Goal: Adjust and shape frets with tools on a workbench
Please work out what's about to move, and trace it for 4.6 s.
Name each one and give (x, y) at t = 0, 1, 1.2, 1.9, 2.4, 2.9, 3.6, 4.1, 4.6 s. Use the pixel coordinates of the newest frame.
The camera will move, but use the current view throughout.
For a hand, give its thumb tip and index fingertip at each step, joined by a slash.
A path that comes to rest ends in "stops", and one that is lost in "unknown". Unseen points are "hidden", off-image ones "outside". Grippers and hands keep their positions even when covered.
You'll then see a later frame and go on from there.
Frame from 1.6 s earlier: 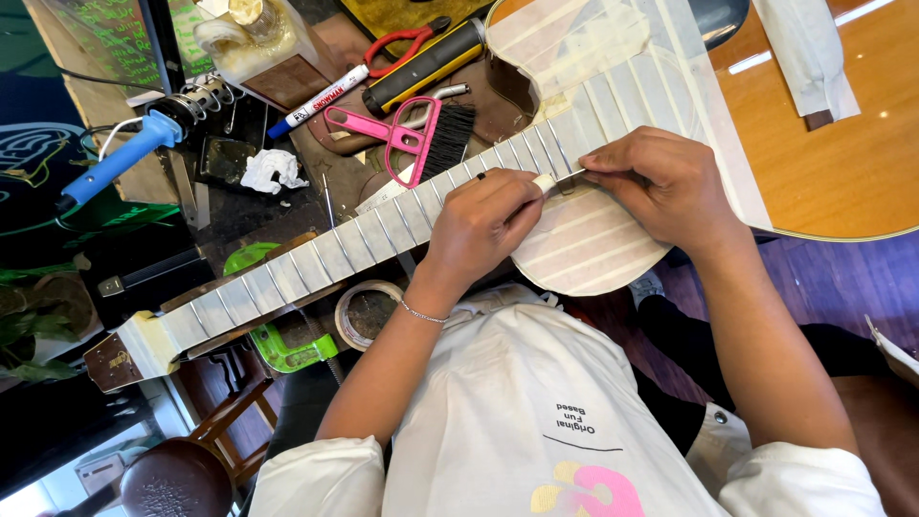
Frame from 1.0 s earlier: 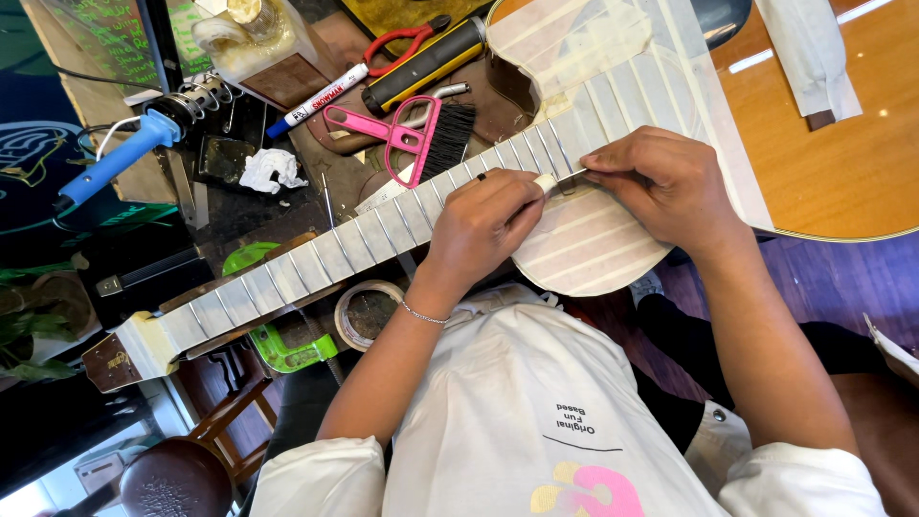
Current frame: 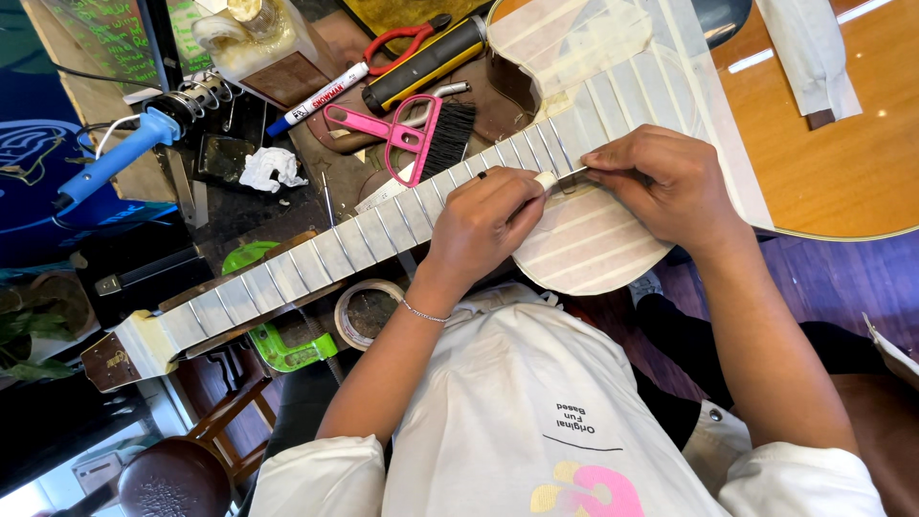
small flat metal fret rocker: (566, 178) (567, 178) (566, 177) (473, 151) hidden hidden hidden hidden hidden
thin file with blue and black handle: hidden hidden hidden hidden (428, 277) (461, 278) (533, 352) (466, 264) (471, 255)
left hand: (544, 191)/(537, 202) (546, 192)/(537, 202) (546, 192)/(537, 203) (436, 158)/(427, 139) (328, 233)/(336, 218) (402, 264)/(419, 266) (443, 257)/(435, 244) (420, 264)/(406, 258) (347, 180)/(349, 173)
right hand: (588, 169)/(591, 164) (589, 168)/(589, 164) (589, 168)/(589, 162) (599, 192)/(601, 183) (429, 305)/(423, 274) (450, 308)/(448, 290) (563, 397)/(531, 367) (472, 302)/(459, 274) (468, 301)/(456, 257)

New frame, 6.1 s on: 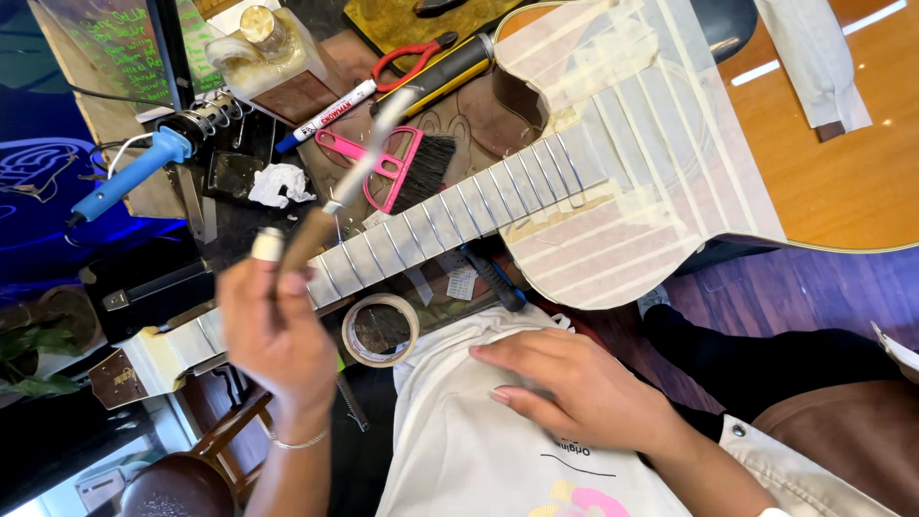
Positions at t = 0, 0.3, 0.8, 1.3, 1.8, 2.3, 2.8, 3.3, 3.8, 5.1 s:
bent fret crowning file with wooden handle: (339, 198) (642, 298) (622, 291) (607, 277) (602, 272) (592, 250) (603, 273) (585, 254) (593, 266) (598, 265)
left hand: (297, 279)/(287, 248) (543, 333)/(551, 305) (553, 194)/(532, 149) (553, 178)/(530, 134) stops
right hand: (499, 394)/(474, 347) (579, 314)/(577, 259) (623, 315)/(630, 265) (608, 305)/(611, 253) (603, 306)/(607, 248) (596, 288)/(594, 232) (601, 305)/(602, 247) (589, 298)/(586, 240) (593, 302)/(591, 246) (601, 296)/(604, 242)

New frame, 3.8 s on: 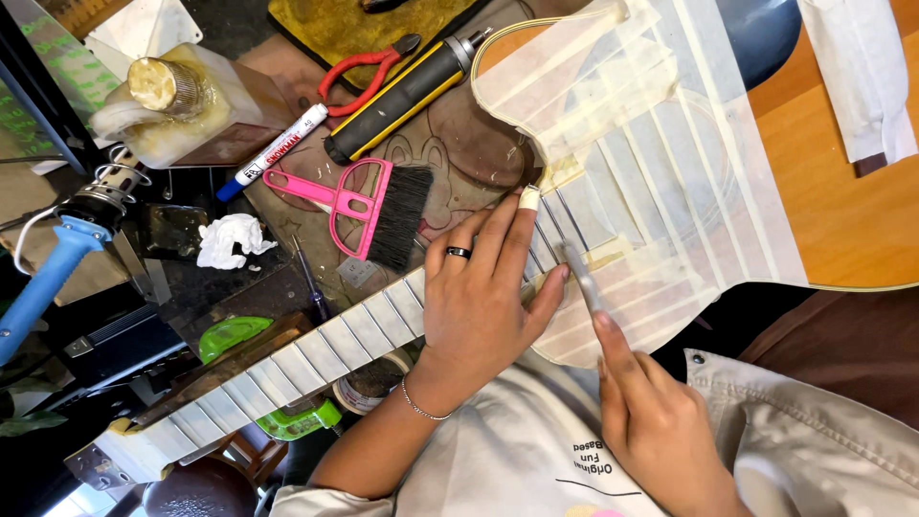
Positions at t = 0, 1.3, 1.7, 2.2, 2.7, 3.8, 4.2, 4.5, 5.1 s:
bent fret crowning file with wooden handle: (602, 323) (609, 324) (606, 310) (618, 337) (591, 276) (599, 307) (601, 310) (602, 315) (639, 331)
right hand: (605, 370)/(603, 318) (615, 369)/(617, 313) (613, 366)/(614, 307) (619, 385)/(622, 324) (596, 339)/(593, 265) (605, 360)/(606, 298) (604, 362)/(607, 306) (603, 361)/(606, 306) (645, 372)/(648, 313)

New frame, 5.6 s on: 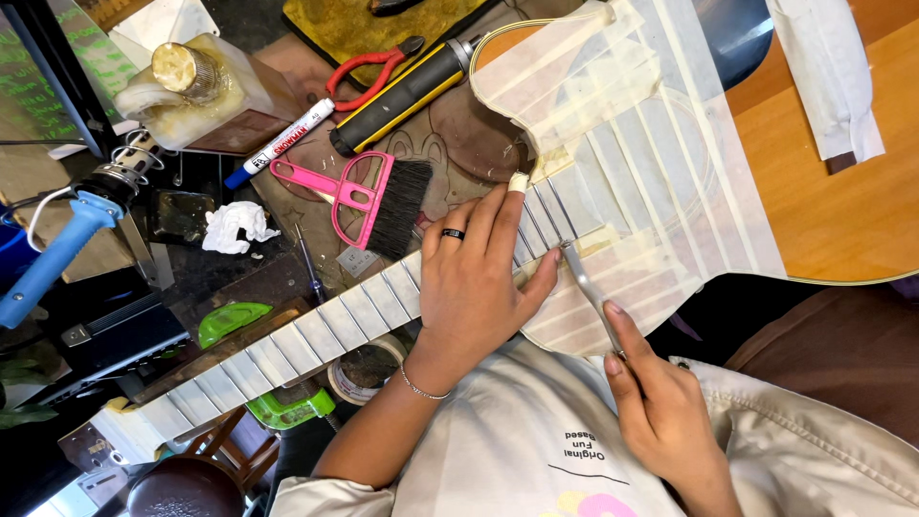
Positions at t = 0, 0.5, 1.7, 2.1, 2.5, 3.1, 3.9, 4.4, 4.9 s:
bent fret crowning file with wooden handle: (609, 325) (600, 318) (599, 321) (604, 329) (684, 414) (487, 434) (403, 283) stops
left hand: (554, 249)/(518, 192) (551, 248)/(518, 191) (555, 249)/(520, 193) (557, 253)/(521, 197) (565, 260)/(518, 199) (459, 362)/(447, 334) (403, 325)/(390, 305) (395, 317)/(389, 298) (403, 395)/(404, 358)
right hand: (615, 367)/(616, 309) (604, 364)/(605, 311) (602, 358)/(606, 301) (598, 351)/(601, 292) (670, 420)/(679, 365) (520, 427)/(485, 391) (446, 334)/(438, 319) outside outside

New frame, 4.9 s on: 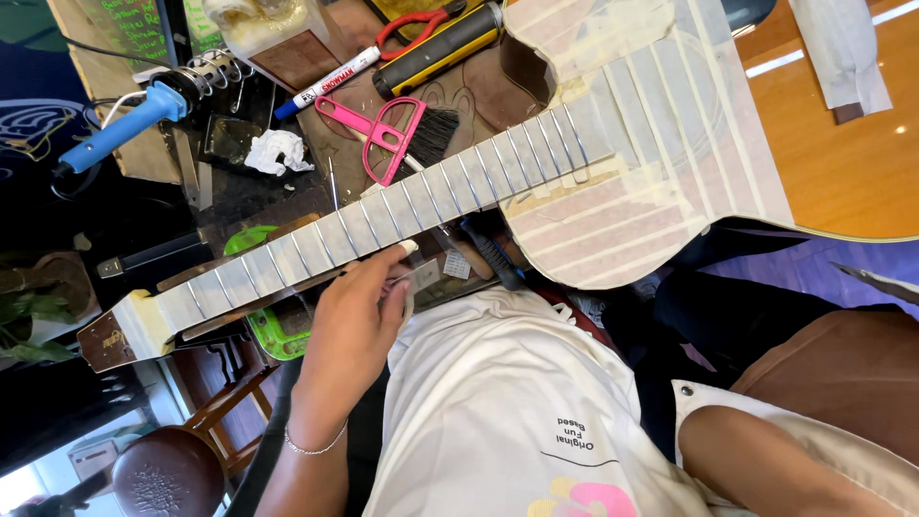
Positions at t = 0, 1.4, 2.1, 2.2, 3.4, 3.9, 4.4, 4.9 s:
small flat metal fret rocker: (399, 292) (573, 170) (574, 169) (575, 169) (567, 133) (567, 132) (565, 133) (552, 106)
left hand: (402, 288)/(408, 253) (551, 184)/(552, 186) (551, 181)/(551, 190) (550, 181)/(551, 189) (534, 153)/(543, 149) (531, 155)/(542, 153) (530, 150)/(540, 150) (523, 119)/(530, 104)
right hand: (653, 483)/(671, 445) (591, 166)/(589, 161) (592, 165)/(591, 162) (592, 165)/(592, 162) (590, 129)/(584, 122) (586, 130)/(584, 120) (587, 130)/(583, 120) (572, 102)/(570, 88)

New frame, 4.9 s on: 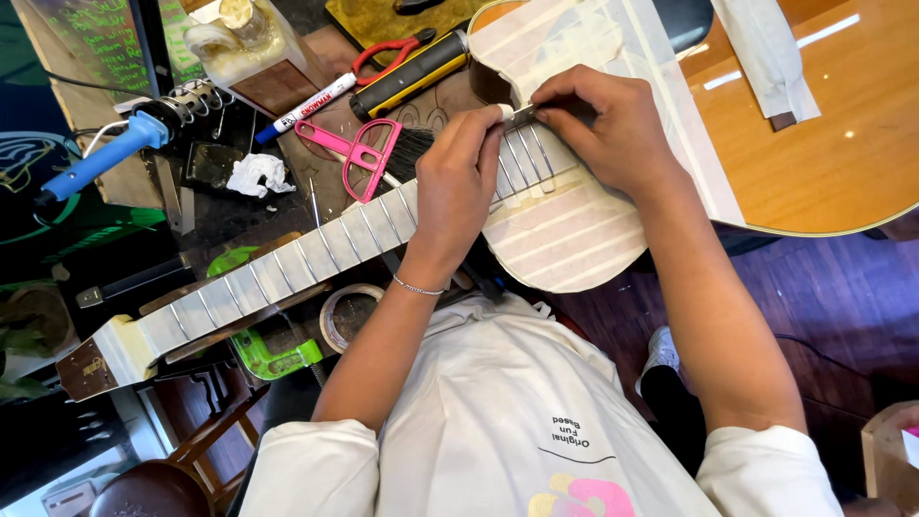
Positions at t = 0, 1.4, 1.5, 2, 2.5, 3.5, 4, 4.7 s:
left hand: (495, 128)/(501, 115) (495, 132)/(504, 131) (495, 136)/(506, 133) (498, 140)/(505, 139) (504, 144)/(509, 142) stops
right hand: (540, 112)/(537, 99) (543, 112)/(540, 103) (542, 115)/(541, 105) (542, 120)/(542, 110) (546, 128)/(547, 117) stops

